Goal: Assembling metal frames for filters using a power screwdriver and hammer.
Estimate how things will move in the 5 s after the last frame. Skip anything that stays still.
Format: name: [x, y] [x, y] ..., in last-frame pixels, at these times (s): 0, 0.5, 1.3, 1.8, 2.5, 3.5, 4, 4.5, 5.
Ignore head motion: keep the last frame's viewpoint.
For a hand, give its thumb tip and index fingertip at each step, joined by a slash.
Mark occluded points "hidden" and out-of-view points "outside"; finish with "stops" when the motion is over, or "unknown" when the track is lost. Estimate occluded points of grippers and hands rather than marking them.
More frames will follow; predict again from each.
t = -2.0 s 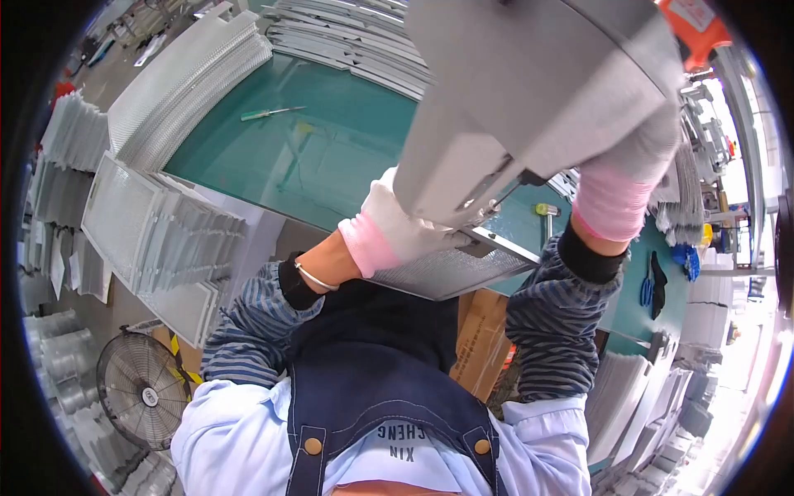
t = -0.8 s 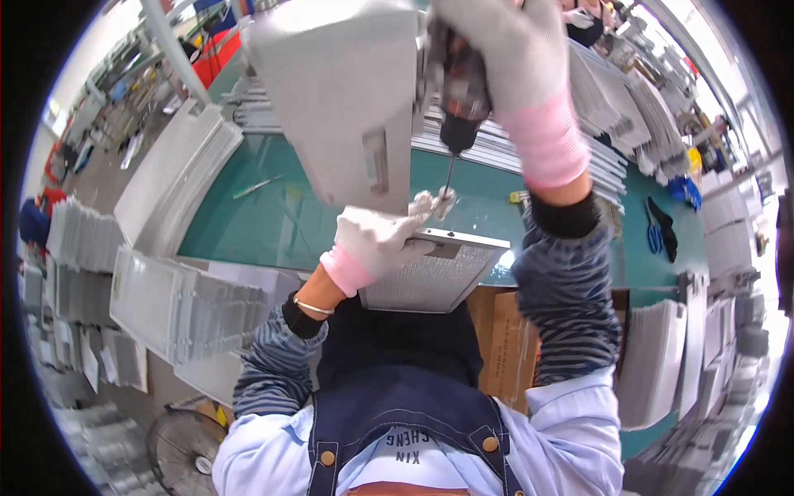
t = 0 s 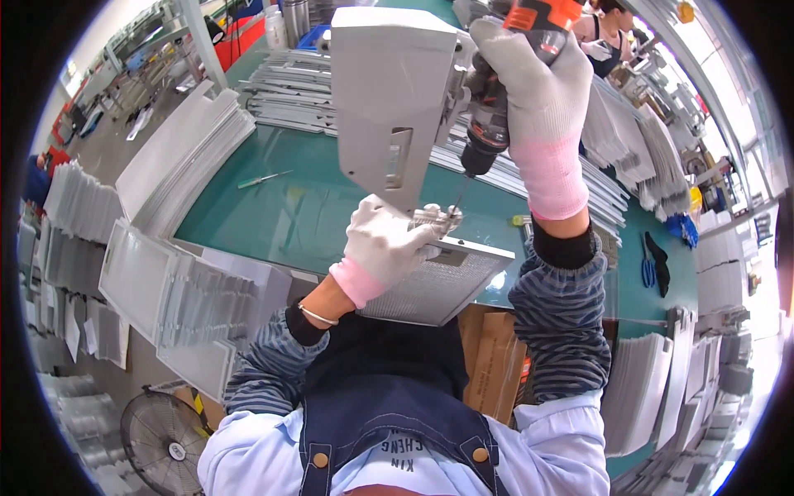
orange power screwdriver with grey screw feeder: [490, 93] [491, 101] [490, 105] [536, 45] [544, 70] [483, 118] [478, 130] [544, 57] [535, 67]
framed metal mesh filter: [432, 283] [433, 282] [419, 288] [427, 278] [434, 281] [428, 286] [424, 290] [419, 274] [382, 181]
left hand: [430, 249]/[430, 230] [431, 252]/[437, 234] [420, 258]/[426, 231] [419, 248]/[430, 198] [441, 249]/[420, 230] [437, 253]/[440, 218] [437, 261]/[443, 224] [388, 232]/[385, 189] [277, 196]/[291, 179]
right hand: [488, 29]/[486, 37] [484, 40]/[482, 39] [489, 88]/[469, 63] outside outside [477, 66]/[467, 60] [465, 80]/[460, 78] outside [594, 72]/[584, 40]

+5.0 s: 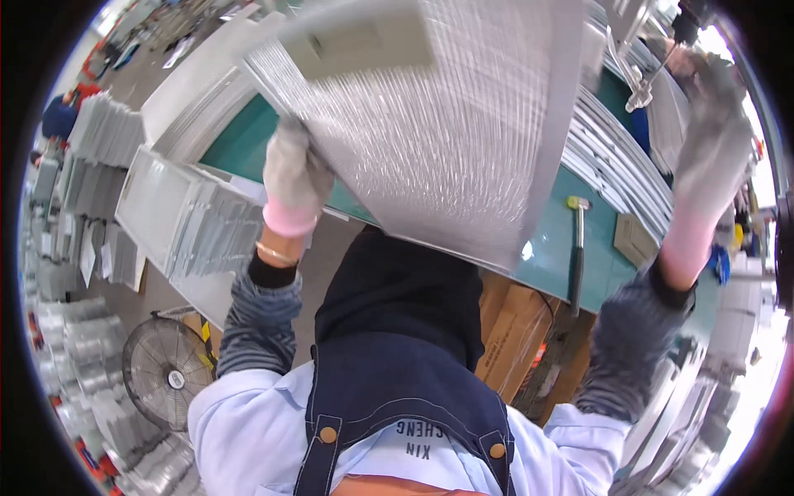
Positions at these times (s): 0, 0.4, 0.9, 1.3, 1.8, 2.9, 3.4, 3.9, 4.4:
framed metal mesh filter: [434, 130] [412, 118] [428, 88] [442, 83] [420, 213] [417, 215] [408, 203] [430, 134] [594, 176]
small green-handled screwdriver: [294, 114] [294, 114] [294, 114] [294, 114] [515, 237] hidden [285, 109] [267, 115] [267, 115]
left hand: [310, 132]/[329, 114] [339, 139]/[363, 130] [330, 128]/[355, 110] [359, 128]/[369, 108] [413, 140]/[422, 131] [387, 167]/[412, 158] [276, 127]/[287, 104] [379, 183]/[383, 169] [453, 197]/[466, 161]
right hand: [704, 78]/[693, 40] [497, 248]/[484, 206] [499, 175]/[491, 164] [518, 236]/[514, 203] [499, 236]/[510, 225] [502, 213]/[516, 199] [464, 283]/[455, 253] [559, 202]/[552, 174] [524, 214]/[514, 204]

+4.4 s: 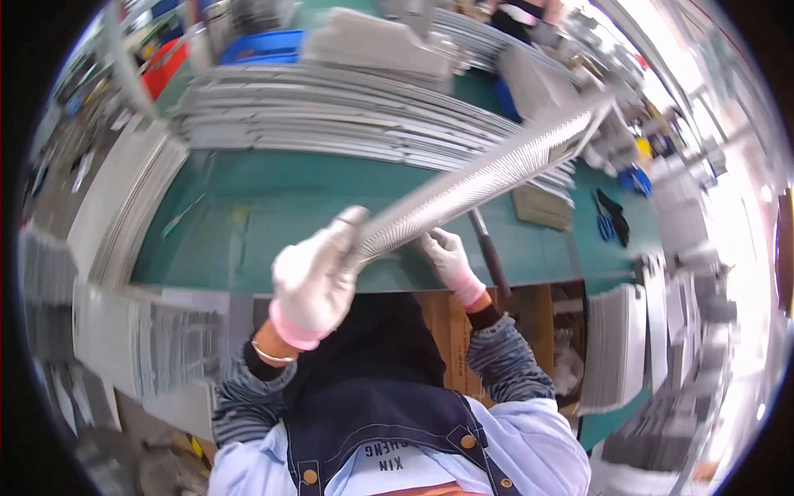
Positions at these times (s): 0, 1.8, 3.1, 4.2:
framed metal mesh filter: [478, 180] [104, 326] stops
fine notched mesh sheet: hidden [115, 176] [344, 256] [353, 262]
see-through notched mesh sheet: hidden hidden [423, 212] [361, 257]
left hand: [345, 250]/[344, 217] [185, 132]/[169, 110] [281, 163]/[310, 161] [316, 164]/[333, 151]

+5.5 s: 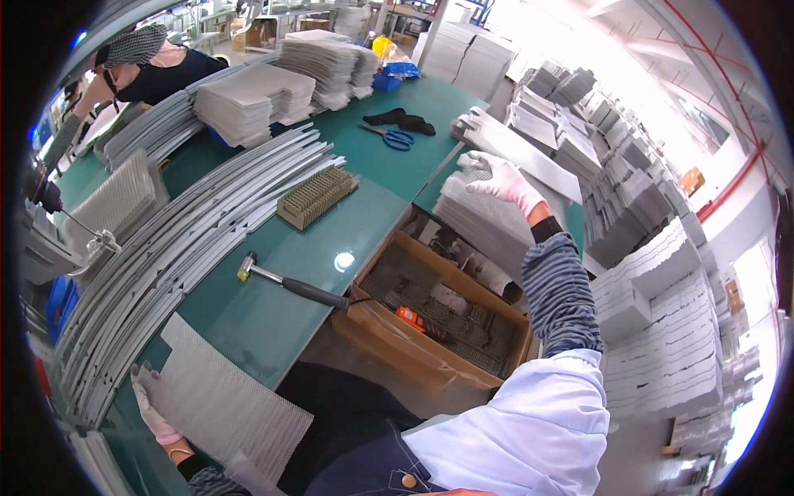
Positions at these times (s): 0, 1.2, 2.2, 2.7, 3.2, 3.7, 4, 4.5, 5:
shiny notched mesh sheet: [490, 198] [503, 208] [501, 202] [507, 84] [221, 408] [209, 406] [173, 425] [258, 448] [257, 464]
left hand: [135, 385]/[134, 365] [137, 383]/[136, 364] [137, 384]/[136, 364] [159, 378]/[148, 361] [128, 395]/[141, 372] [129, 385]/[132, 362] [106, 430]/[95, 406] [163, 446]/[163, 413] [206, 447]/[187, 426]
right hand: [468, 189]/[470, 154] [487, 236]/[490, 218] [505, 213]/[505, 198] [586, 134]/[593, 122] [223, 346]/[214, 335] [229, 355]/[216, 336] [225, 423]/[210, 398] [330, 430]/[313, 418] [226, 407]/[217, 396]

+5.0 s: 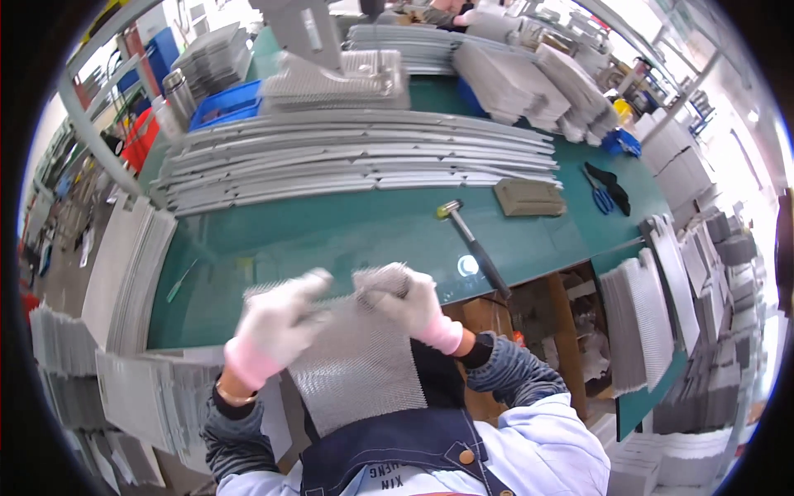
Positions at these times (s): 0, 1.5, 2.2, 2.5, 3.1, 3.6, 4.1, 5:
shiny notched mesh sheet: [354, 360] [354, 348] [353, 345] [354, 345] [353, 340] [351, 347] [351, 336] [350, 333]
olive plastic latch plate: hidden [389, 215] [354, 234] [350, 243] [355, 249] [349, 262] [351, 265] [336, 266]
left hand: [321, 311]/[323, 283] [359, 289]/[365, 251] [361, 289]/[375, 254] [358, 291]/[377, 259] [337, 274]/[330, 263] [326, 266]/[328, 259] [328, 262]/[334, 255] [313, 255]/[316, 229]
right hand: [369, 297]/[367, 283] [393, 222]/[384, 212] [361, 237]/[358, 230] [358, 245]/[352, 237] [364, 250]/[356, 243] [357, 258]/[350, 250] [364, 279]/[358, 262] [377, 260]/[385, 257]

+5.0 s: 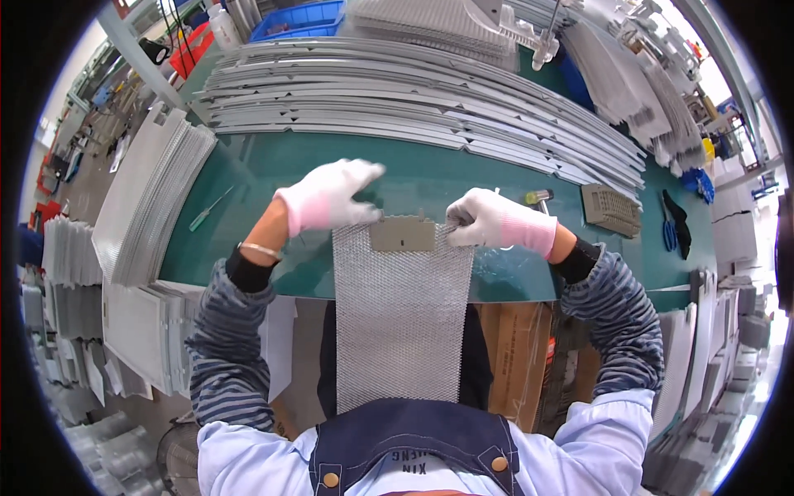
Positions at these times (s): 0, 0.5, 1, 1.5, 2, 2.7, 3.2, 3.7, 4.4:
shiny notched mesh sheet: [401, 316] [410, 320] [419, 331] [414, 326] [395, 328] [402, 337] [398, 353] [399, 371] [422, 388]
olive plastic latch plate: [402, 234] [418, 245] [432, 269] [423, 262] [422, 253] [433, 264] [437, 288] [424, 313] [440, 323]
long aluminium frame strip: hidden hidden hidden hidden [431, 115] [374, 208] [367, 252] [373, 278] [420, 293]
left hand: [377, 215]/[386, 183] [432, 222]/[428, 192] [327, 238]/[347, 245] [353, 241]/[357, 220] [361, 246]/[371, 231] [362, 270]/[378, 225] [357, 283]/[369, 246] [320, 296]/[321, 250] [328, 300]/[330, 252]
right hand: [454, 241]/[460, 237] [469, 241]/[472, 243] [528, 168]/[533, 160] [528, 148]/[530, 136] [549, 123]/[544, 116] [518, 234]/[500, 229] [488, 273]/[471, 259] [520, 307]/[498, 283] [502, 335]/[483, 275]

